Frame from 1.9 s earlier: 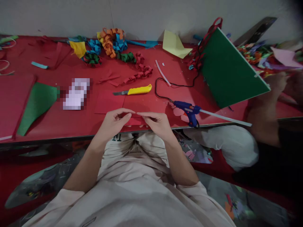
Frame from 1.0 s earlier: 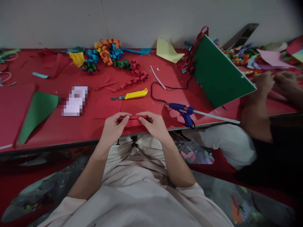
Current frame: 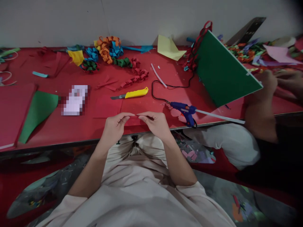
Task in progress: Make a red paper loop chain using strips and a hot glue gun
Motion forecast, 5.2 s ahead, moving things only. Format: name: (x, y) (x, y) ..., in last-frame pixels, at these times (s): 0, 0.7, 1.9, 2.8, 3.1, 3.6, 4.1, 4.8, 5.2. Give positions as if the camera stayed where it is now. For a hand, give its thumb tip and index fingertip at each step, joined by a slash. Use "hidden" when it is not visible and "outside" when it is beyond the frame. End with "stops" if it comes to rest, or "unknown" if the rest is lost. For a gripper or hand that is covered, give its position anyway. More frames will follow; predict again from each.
left hand: (129, 116)/(133, 116) (131, 115)/(132, 115) (132, 118)/(132, 117) (134, 128)/(133, 122) (133, 124)/(132, 121) (134, 123)/(133, 120) (133, 118)/(128, 111) (133, 117)/(130, 117) (131, 118)/(131, 117)
right hand: (139, 117)/(136, 116) (139, 117)/(135, 118) (137, 117)/(134, 118) (139, 115)/(138, 117) (137, 121)/(135, 116) (136, 122)/(134, 115) (138, 119)/(136, 113) (135, 120)/(134, 118) (138, 119)/(135, 119)

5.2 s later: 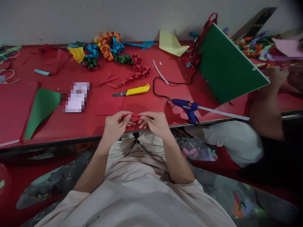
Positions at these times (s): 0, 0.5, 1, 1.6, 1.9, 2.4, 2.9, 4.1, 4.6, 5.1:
red paper strip: (135, 118) (133, 118) (135, 118) (135, 120) (136, 118) (135, 119) (136, 125) (153, 111) stops
blue hot glue gun: (186, 105) (186, 105) (186, 105) (186, 105) (186, 105) (186, 105) (186, 105) (186, 105) (187, 105) (173, 112)
left hand: (133, 115)/(133, 114) (130, 117)/(132, 117) (134, 119)/(134, 115) (125, 120)/(135, 118) (130, 118)/(131, 117) (133, 126)/(134, 118) (129, 129)/(133, 121) (145, 115)/(149, 112) (145, 113)/(146, 113) (145, 114)/(145, 114)
right hand: (140, 115)/(136, 116) (139, 119)/(133, 117) (138, 117)/(135, 117) (141, 119)/(135, 121) (145, 118)/(139, 119) (139, 124)/(135, 116) (145, 124)/(141, 115) (158, 119)/(153, 111) (186, 114)/(192, 109) (172, 119)/(172, 117)

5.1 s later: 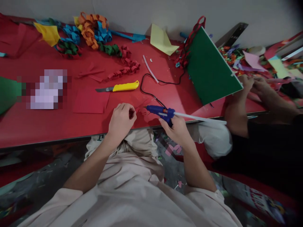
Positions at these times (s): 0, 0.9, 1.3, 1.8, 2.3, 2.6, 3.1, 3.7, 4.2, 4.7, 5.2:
red paper strip: (141, 108) (140, 108) (138, 108) (135, 115) (128, 121) (125, 117) (125, 122) (127, 119) (123, 119) (124, 123) (121, 121)
blue hot glue gun: (162, 112) (162, 106) (167, 104) stops
left hand: (133, 113)/(133, 113) (132, 113)/(133, 113) (131, 113)/(133, 111) (122, 121)/(123, 119) (129, 125)/(128, 120) (116, 119)/(122, 117) (112, 131)/(120, 121) (122, 120)/(124, 120) (115, 115)/(119, 115) (122, 121)/(122, 122) (114, 117)/(114, 114)
right hand: (160, 120)/(160, 117) (160, 112)/(162, 111) (164, 110)/(164, 109) (144, 131)/(144, 123) (135, 119)/(135, 118) (135, 120)/(133, 115) (138, 124)/(133, 115) (132, 120)/(132, 119) (126, 120)/(126, 121) (124, 122)/(125, 122) (129, 124)/(125, 118)

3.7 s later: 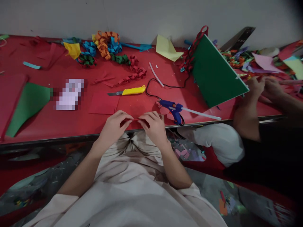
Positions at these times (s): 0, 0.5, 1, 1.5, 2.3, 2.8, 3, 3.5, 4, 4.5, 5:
red paper strip: (135, 119) (133, 118) (133, 122) (130, 120) (132, 116) (134, 120) (133, 122) (127, 115) (136, 102) (135, 106) (135, 106)
red paper sheet: hidden hidden hidden hidden hidden hidden hidden hidden (102, 117) (107, 120) (125, 123)
left hand: (130, 121)/(132, 120) (125, 115)/(128, 116) (131, 121)/(131, 122) (124, 117)/(123, 115) (127, 126)/(131, 119) (126, 129)/(130, 120) (126, 126)/(127, 123) (117, 111)/(116, 109) (105, 134)/(104, 121) (90, 122)/(90, 118) (115, 110)/(115, 105)
right hand: (139, 121)/(139, 120) (134, 120)/(134, 121) (133, 122)/(133, 122) (137, 123)/(133, 119) (136, 120)/(132, 115) (144, 118)/(140, 112) (141, 120)/(139, 118) (142, 116)/(136, 115) (139, 112)/(136, 109) (134, 115)/(136, 117) (142, 111)/(136, 109)

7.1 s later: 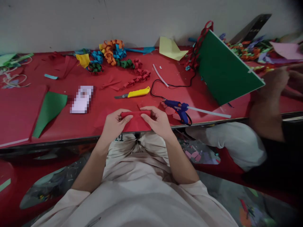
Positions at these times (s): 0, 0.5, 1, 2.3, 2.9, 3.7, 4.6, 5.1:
left hand: (133, 115)/(132, 113) (132, 114)/(126, 121) (134, 116)/(134, 115) (133, 117)/(132, 113) (131, 119)/(127, 103) (135, 115)/(134, 115) (133, 123)/(133, 109) (139, 125)/(136, 118)
right hand: (142, 115)/(140, 111) (143, 114)/(143, 121) (140, 116)/(139, 116) (141, 120)/(138, 114) (144, 115)/(141, 112) (142, 120)/(141, 118) (148, 114)/(145, 113) (148, 112)/(145, 111)

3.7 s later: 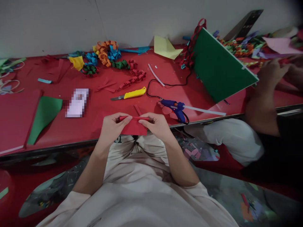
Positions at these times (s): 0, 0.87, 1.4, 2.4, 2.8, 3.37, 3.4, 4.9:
red paper sheet: (135, 126) (134, 123) (134, 120) (134, 119) (134, 121) (134, 126) (134, 127) (134, 115)
left hand: (131, 117)/(130, 117) (129, 125)/(128, 111) (134, 127)/(132, 120) (128, 115)/(124, 111) (127, 116)/(125, 114) (131, 118)/(130, 117) (130, 117)/(130, 117) (133, 115)/(122, 103)
right hand: (139, 121)/(138, 120) (144, 115)/(142, 115) (144, 113)/(141, 112) (140, 119)/(137, 114) (141, 116)/(138, 116) (139, 118)/(136, 116) (139, 118)/(136, 116) (143, 109)/(138, 113)

